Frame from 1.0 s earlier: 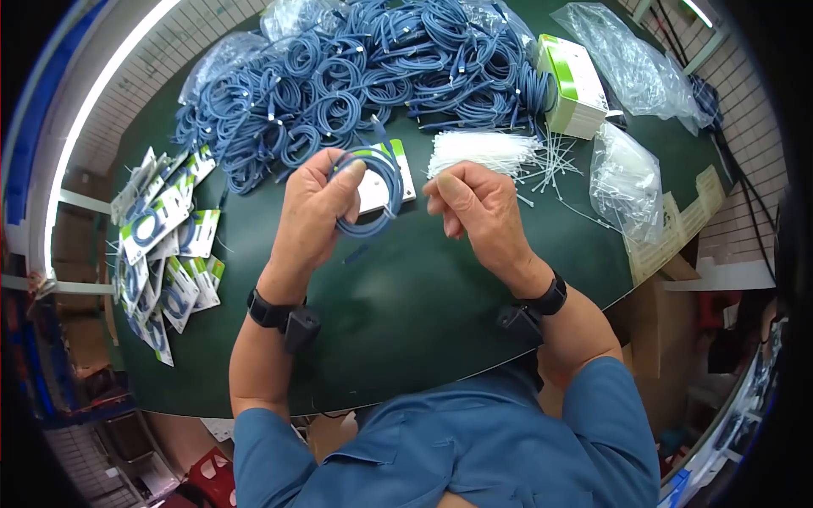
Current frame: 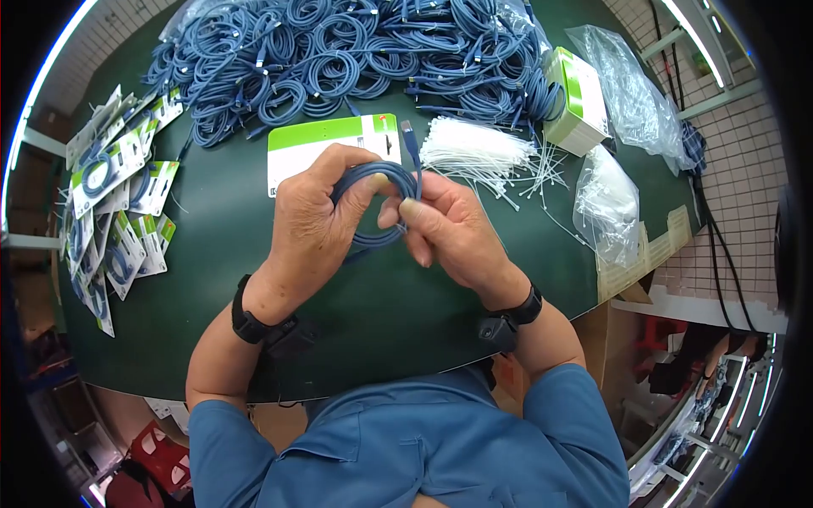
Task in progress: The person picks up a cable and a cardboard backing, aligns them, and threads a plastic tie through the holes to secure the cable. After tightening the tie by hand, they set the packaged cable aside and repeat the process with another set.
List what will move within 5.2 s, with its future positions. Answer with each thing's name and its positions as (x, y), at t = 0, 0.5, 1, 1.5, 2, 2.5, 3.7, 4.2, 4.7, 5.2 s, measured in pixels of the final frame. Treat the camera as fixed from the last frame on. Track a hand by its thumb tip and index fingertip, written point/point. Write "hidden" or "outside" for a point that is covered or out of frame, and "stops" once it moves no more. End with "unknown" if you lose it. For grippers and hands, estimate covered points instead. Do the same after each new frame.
coiled blue cable: (375, 203) (423, 156) (349, 173) (366, 193) (359, 212) (368, 233) (382, 184) (383, 196) (364, 198) (384, 235)
left hand: (377, 186)/(380, 157) (417, 222)/(403, 167) (310, 152)/(344, 175) (301, 152)/(354, 193) (300, 146)/(352, 196) (382, 212)/(385, 183) (432, 253)/(426, 162) (413, 250)/(425, 230) (383, 246)/(406, 236) (370, 277)/(410, 269)
right hand: (411, 192)/(386, 188) (431, 186)/(431, 159) (415, 194)/(396, 179) (425, 170)/(382, 172) (407, 177)/(368, 189) (384, 236)/(392, 256) (404, 192)/(389, 199) (415, 202)/(402, 161) (395, 242)/(387, 219) (410, 282)/(408, 252)

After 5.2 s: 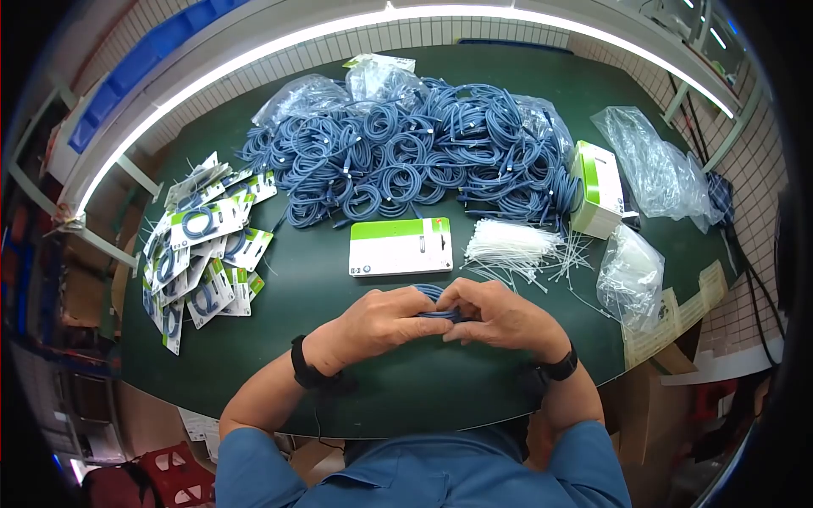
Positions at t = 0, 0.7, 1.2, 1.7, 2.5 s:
coiled blue cable: (432, 302) (459, 248) (470, 236) (452, 250) (415, 281)
green and white backing card: (400, 246) (400, 246) (409, 241) (430, 303) (397, 322)
left hand: (421, 332)/(448, 325) (415, 270)/(418, 229) (399, 269)/(405, 219) (402, 309)/(409, 302) (397, 318)/(414, 321)
right hand: (448, 336)/(448, 316) (468, 277)/(468, 264) (471, 264)/(475, 252) (457, 280)/(462, 267) (424, 313)/(427, 302)

